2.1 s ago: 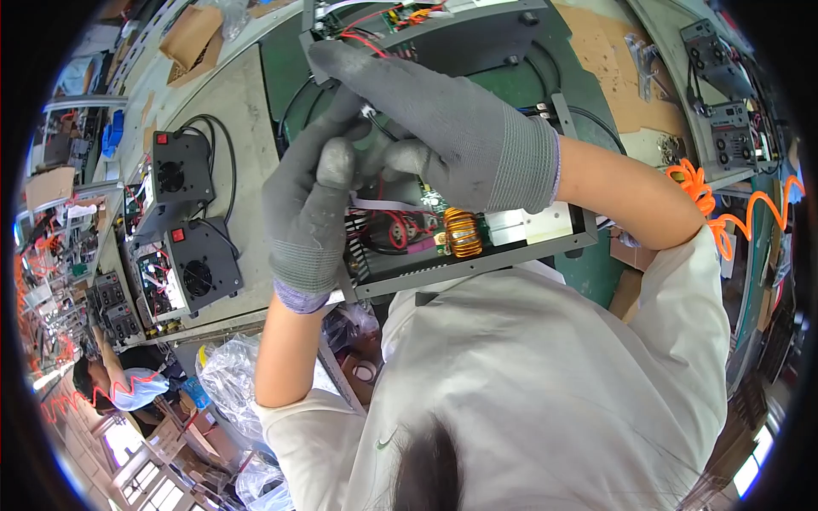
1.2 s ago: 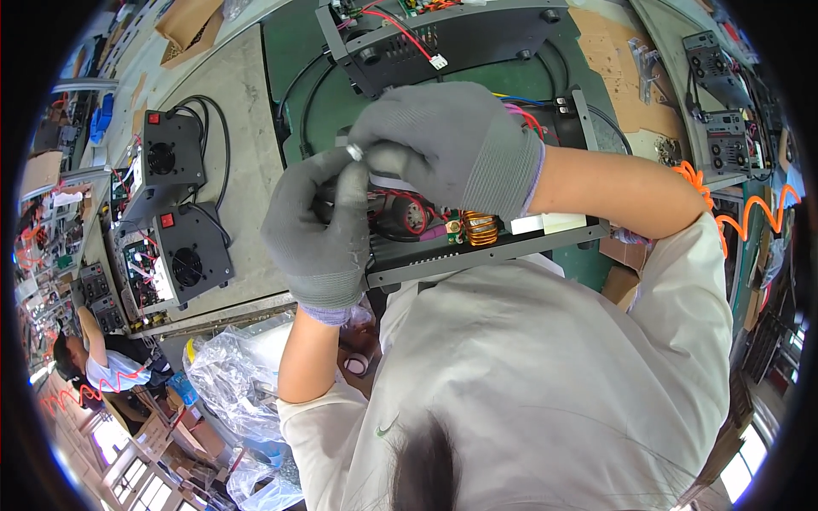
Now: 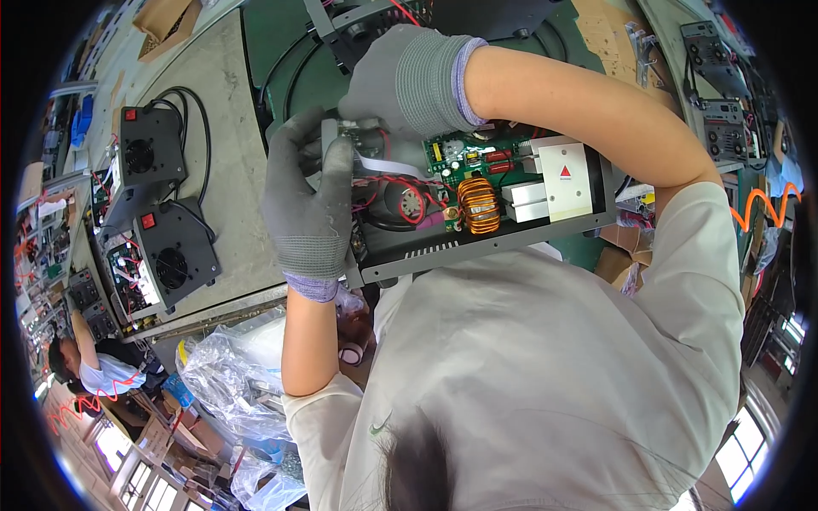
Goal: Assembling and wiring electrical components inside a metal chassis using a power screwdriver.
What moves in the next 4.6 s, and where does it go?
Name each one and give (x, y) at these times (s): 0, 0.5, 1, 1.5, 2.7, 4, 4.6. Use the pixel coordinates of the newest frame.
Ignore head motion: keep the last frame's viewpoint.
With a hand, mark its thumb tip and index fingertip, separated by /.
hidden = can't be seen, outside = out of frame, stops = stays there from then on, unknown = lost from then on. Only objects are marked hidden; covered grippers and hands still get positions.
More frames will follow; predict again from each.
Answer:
blue wire with metal terminal: (518, 80) (518, 80) (518, 80) (518, 80) (501, 81) (514, 53) (547, 60)
left hand: (342, 142)/(320, 120) (345, 141)/(323, 121) (344, 140)/(321, 121) (348, 148)/(320, 121) (385, 78)/(376, 85) (510, 62)/(504, 45) (544, 69)/(539, 56)
right hand: (390, 111)/(383, 108) (388, 127)/(380, 108) (375, 134)/(390, 122) (370, 139)/(383, 120) (518, 95)/(508, 80) (526, 72)/(530, 63) (570, 128)/(566, 108)

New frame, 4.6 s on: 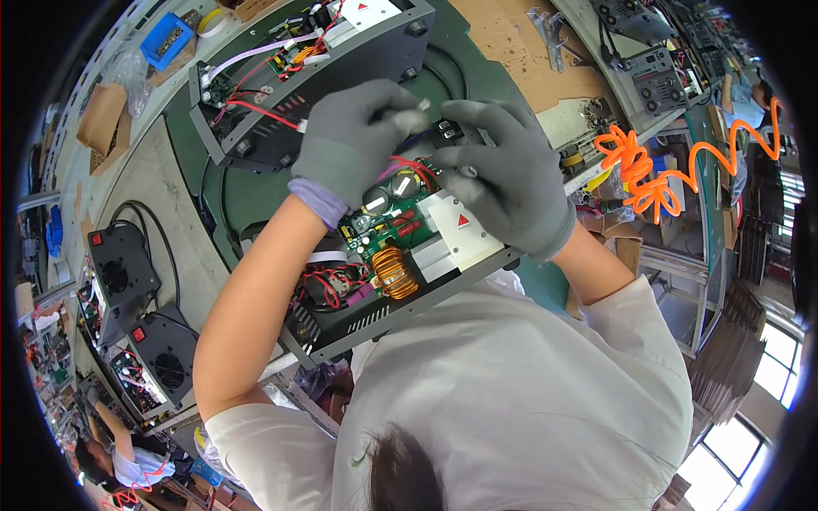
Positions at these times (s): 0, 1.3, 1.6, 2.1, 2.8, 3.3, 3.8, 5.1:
blue wire with metal terminal: (422, 107) (442, 151) (445, 149) hidden hidden hidden hidden (411, 138)
left hand: (422, 117)/(417, 103) (431, 140)/(425, 138) (432, 140)/(426, 133) (485, 187)/(474, 147) (425, 158)/(418, 145) (434, 150)/(423, 148) (444, 138)/(430, 137) (376, 112)/(371, 108)
right hand: (457, 173)/(448, 154) (474, 185)/(469, 158) (473, 182)/(467, 155) (501, 160)/(495, 153) (503, 155)/(496, 139) (499, 157)/(484, 138) (478, 172)/(484, 141) (479, 162)/(485, 127)

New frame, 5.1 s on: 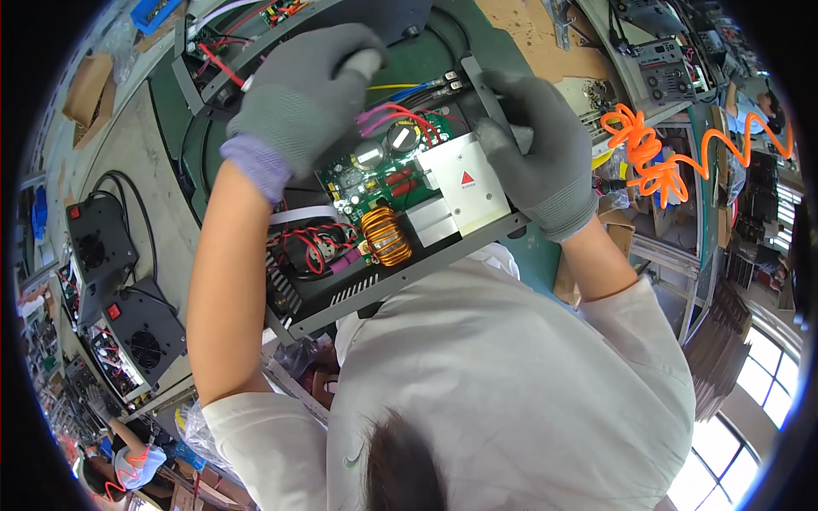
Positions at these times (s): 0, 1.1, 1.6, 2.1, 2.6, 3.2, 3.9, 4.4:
red wire with pink terminal: (390, 109) (450, 75) (437, 81) (444, 79) stops
red wire with pink terminal: (394, 119) (501, 123) (500, 123) (500, 126) (485, 122) (451, 93) stops
left hand: (375, 61)/(370, 60) (439, 86)/(432, 67) (407, 104)/(421, 80) (413, 89)/(411, 79) (456, 109)/(462, 89) (437, 106)/(436, 87) (425, 116)/(424, 101) (427, 118)/(422, 102)
right hand: (486, 121)/(494, 85) (495, 125)/(501, 112) (491, 129)/(496, 110) (490, 129)/(494, 114) (502, 118)/(510, 105) (480, 123)/(496, 100) stops

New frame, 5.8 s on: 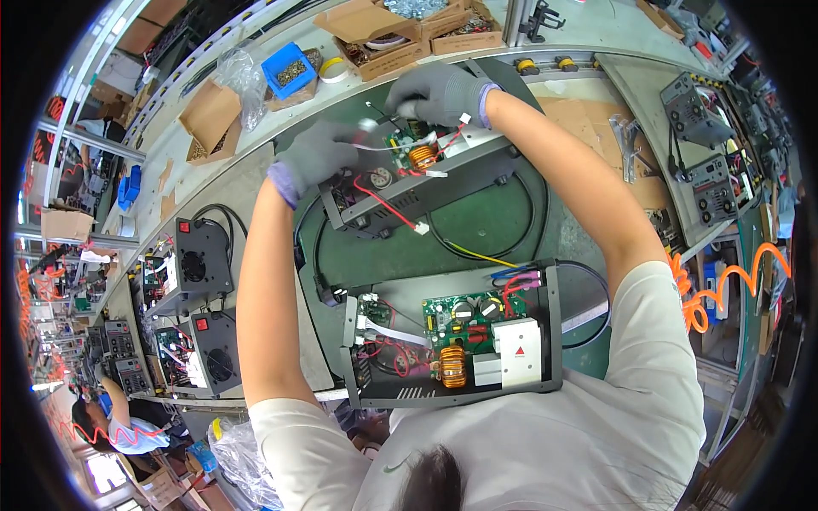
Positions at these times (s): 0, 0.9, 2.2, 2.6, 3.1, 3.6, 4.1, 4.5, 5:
white ribbon cable: (367, 146) (294, 156) (269, 175) (271, 166) (280, 177) (298, 169) (283, 182) (282, 176) (282, 174)
red and black wire with white plug: (387, 206) (387, 206) (387, 206) (387, 206) (381, 195) (360, 161) hidden hidden hidden
twisted red-black wire with white plug: (450, 139) (399, 133) (440, 150) stops
left hand: (349, 155)/(358, 144) (337, 133)/(339, 130) (306, 139)/(307, 124) (307, 132)/(312, 117) (303, 142)/(305, 130) (325, 143)/(326, 141) (293, 147)/(302, 142) (295, 143)/(308, 136) (297, 142)/(311, 137)
right hand: (410, 110)/(398, 111) (348, 142)/(356, 145) (374, 163)/(377, 157) (363, 172)/(365, 160) (370, 186)/(351, 185) (347, 146)/(342, 135) (365, 162)/(367, 157) stops

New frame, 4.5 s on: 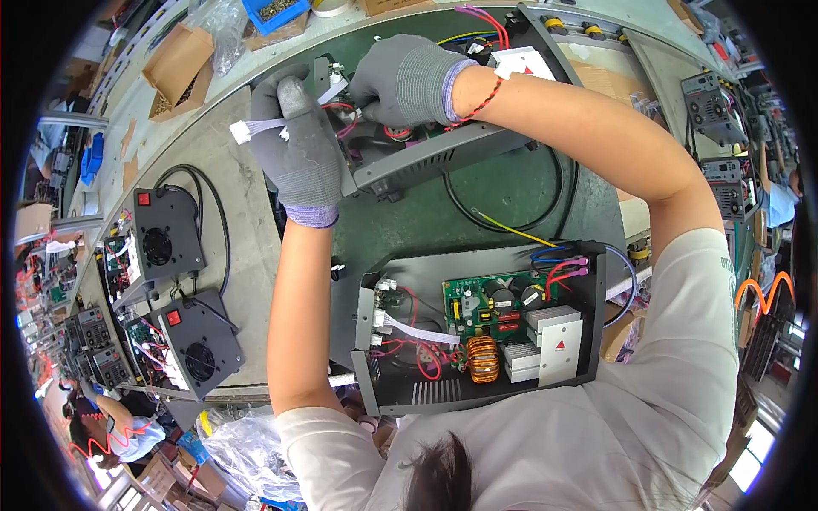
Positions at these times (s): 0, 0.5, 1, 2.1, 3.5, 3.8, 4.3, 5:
white ribbon cable: (266, 125) (265, 123) (265, 119) (281, 97) (287, 125) (285, 128) (324, 107) (300, 128)
left hand: (288, 78)/(305, 71) (290, 78)/(308, 73) (294, 78)/(311, 72) (299, 76)/(314, 64) (309, 75)/(304, 61) (310, 76)/(307, 59) (318, 72)/(315, 54) (308, 81)/(309, 62)
right hand: (372, 107)/(375, 99) (372, 108)/(377, 100) (377, 107)/(380, 99) (368, 104)/(361, 99) (360, 68)/(361, 62) (351, 70)/(356, 62) (356, 66)/(352, 60) (360, 104)/(359, 106)

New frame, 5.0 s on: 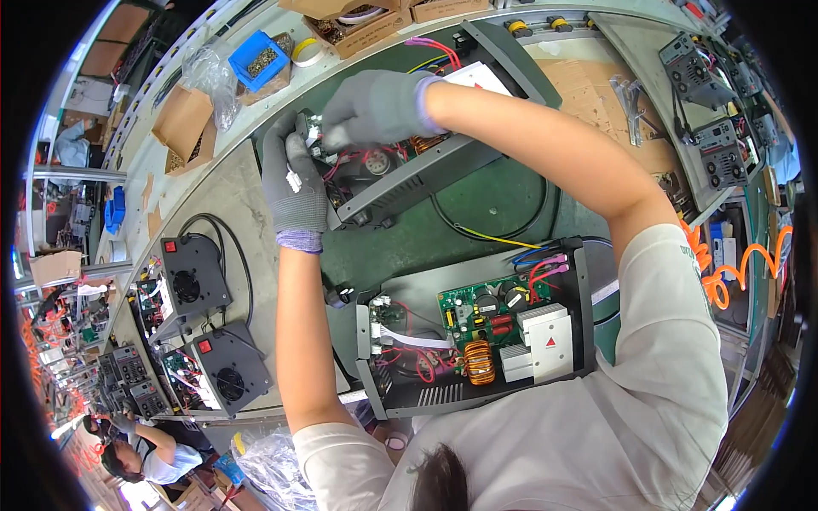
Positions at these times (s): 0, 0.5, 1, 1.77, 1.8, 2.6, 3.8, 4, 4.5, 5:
left hand: (291, 137)/(291, 118) (292, 136)/(293, 117) (293, 134)/(294, 116) (300, 133)/(292, 114) (299, 135)/(290, 115) (360, 112)/(349, 109) (384, 145)/(364, 143) (385, 148)/(365, 139) (378, 150)/(366, 141) (380, 140)/(353, 139)
right hand: (334, 151)/(338, 151) (341, 153)/(343, 149) (338, 145)/(350, 141) (325, 142)/(344, 138) (321, 139)/(341, 135) (397, 76)/(397, 65) (416, 55)/(407, 54) stops

